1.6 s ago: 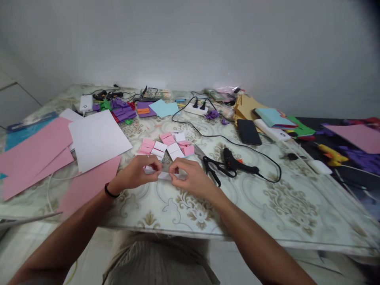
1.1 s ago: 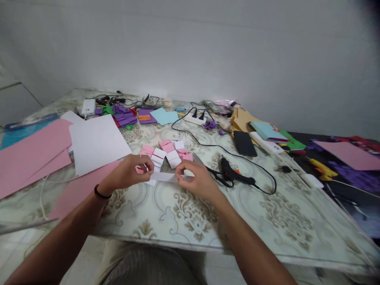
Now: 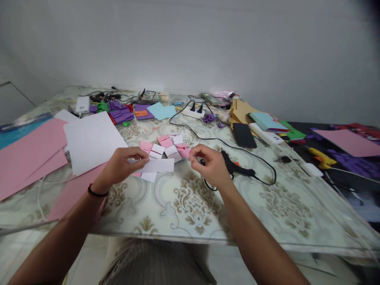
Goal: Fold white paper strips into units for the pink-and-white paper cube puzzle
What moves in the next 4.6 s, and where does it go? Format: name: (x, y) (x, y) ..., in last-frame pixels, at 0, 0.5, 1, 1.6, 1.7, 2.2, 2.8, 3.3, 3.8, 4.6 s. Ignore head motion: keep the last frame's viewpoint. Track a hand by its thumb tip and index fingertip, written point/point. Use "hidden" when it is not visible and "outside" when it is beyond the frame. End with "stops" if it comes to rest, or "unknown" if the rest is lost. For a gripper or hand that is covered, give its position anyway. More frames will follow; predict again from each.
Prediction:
white paper strip: (154, 165) (163, 178) (166, 164) (159, 166) (158, 166) (165, 168) (161, 177) (157, 172) (152, 162) (147, 53)
black-handled scissors: (207, 177) (207, 177) (207, 177) (207, 177) (207, 177) (207, 177) (207, 177) (205, 165) (201, 167) (209, 171)
left hand: (149, 159)/(148, 163) (156, 172)/(157, 175) (161, 179)/(162, 159) (163, 177)/(161, 161) (163, 176)/(160, 161) (159, 169)/(153, 172) (160, 170)/(161, 172) (156, 163)/(154, 156) (155, 160)/(153, 161) (152, 73)/(130, 24)
right hand: (191, 160)/(191, 160) (172, 175)/(171, 177) (176, 160)/(178, 162) (165, 173)/(166, 168) (162, 181)/(164, 168) (167, 171)/(171, 177) (162, 178)/(170, 183) (206, 172)/(202, 162) (197, 178)/(203, 167) (212, 180)/(210, 168)

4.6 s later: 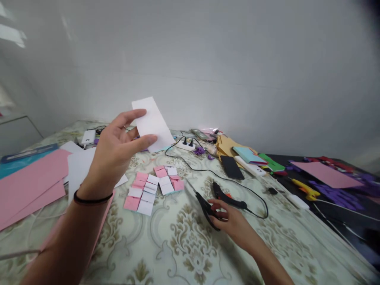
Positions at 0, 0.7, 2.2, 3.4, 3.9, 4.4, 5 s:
white paper strip: (153, 124) (119, 100) (120, 108) (121, 108) (121, 107) (119, 105) (118, 106)
black-handled scissors: (204, 204) (179, 158) (170, 169) (168, 169) stops
left hand: (156, 136)/(144, 110) (156, 136)/(146, 130) (160, 144)/(155, 150) (160, 146)/(155, 151) (160, 145)/(155, 153) (160, 146)/(155, 154) (155, 137)/(156, 153)
right hand: (207, 214)/(205, 201) (174, 179)/(168, 169) (164, 198)/(162, 184) (164, 197)/(163, 185) (164, 195)/(164, 186) (163, 196)/(163, 185) (161, 193)/(164, 185)

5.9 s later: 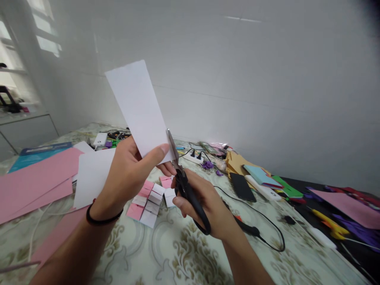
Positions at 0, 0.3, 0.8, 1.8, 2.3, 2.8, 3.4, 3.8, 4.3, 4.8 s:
white paper strip: (140, 113) (141, 117) (147, 147) (171, 181) (167, 180) (170, 183) stops
black-handled scissors: (183, 180) (182, 178) (198, 166) (204, 173) (196, 176) (195, 178) (194, 179) (194, 178) (194, 177) (202, 172)
left hand: (168, 147)/(170, 163) (168, 147)/(171, 163) (167, 144)/(166, 157) (186, 167)/(184, 171) (180, 153)/(173, 175) (180, 156)/(167, 177) (180, 155)/(168, 176) (180, 156)/(169, 176) (181, 156)/(170, 176) (181, 156)/(173, 176)
right hand: (169, 198)/(172, 193) (168, 195)/(172, 192) (185, 177)/(184, 173) (195, 199)/(188, 190) (189, 203)/(178, 190) (186, 202)/(180, 196) (183, 202)/(177, 193) (180, 202)/(177, 196) (180, 203)/(176, 195) (193, 199)/(181, 188)

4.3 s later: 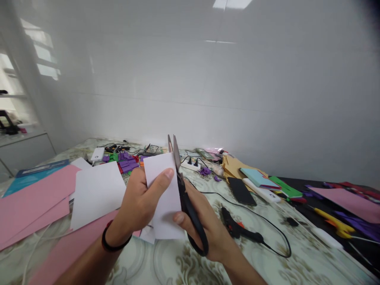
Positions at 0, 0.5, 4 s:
white paper strip: (164, 196) (166, 197) (148, 208)
black-handled scissors: (183, 188) (188, 183) (203, 205)
left hand: (171, 168)/(164, 188) (171, 168)/(167, 188) (149, 197)/(144, 219)
right hand: (172, 214)/(171, 207) (183, 209)/(175, 199) unknown

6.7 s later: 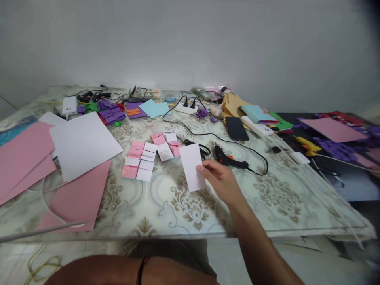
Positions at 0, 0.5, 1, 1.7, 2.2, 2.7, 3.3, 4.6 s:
white paper strip: (192, 167) (189, 151) (180, 162) (183, 160) (179, 164) (183, 162) (182, 175) (181, 172)
right hand: (197, 167)/(197, 172) (194, 151)/(197, 157) (178, 169)/(187, 174) (182, 165)/(181, 169) (196, 170)/(187, 162) (211, 150)/(207, 147) (186, 172)/(188, 175) (186, 171)/(185, 172)

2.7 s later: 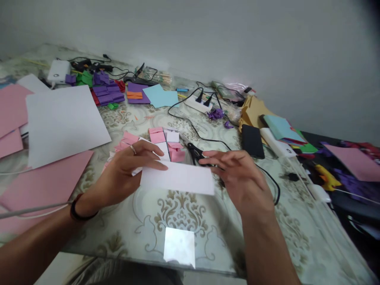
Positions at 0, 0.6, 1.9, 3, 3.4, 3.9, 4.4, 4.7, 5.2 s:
white paper strip: (177, 177) (173, 193) (173, 187) (175, 187) (174, 191) (171, 193) (172, 194) (171, 196) (173, 194)
left hand: (153, 166)/(167, 172) (163, 194)/(179, 179) (169, 188)/(169, 194) (167, 185)/(167, 191) (167, 191)/(173, 192) (155, 189)/(163, 194) (160, 190)/(166, 195) (157, 192)/(163, 196) (152, 184)/(154, 188)
right hand: (221, 170)/(215, 163) (179, 188)/(181, 193) (179, 187)/(177, 190) (184, 186)/(184, 186) (181, 191)/(180, 197) (181, 193)/(181, 200) (180, 193)/(179, 200) (180, 194)/(180, 201) (189, 190)/(190, 194)

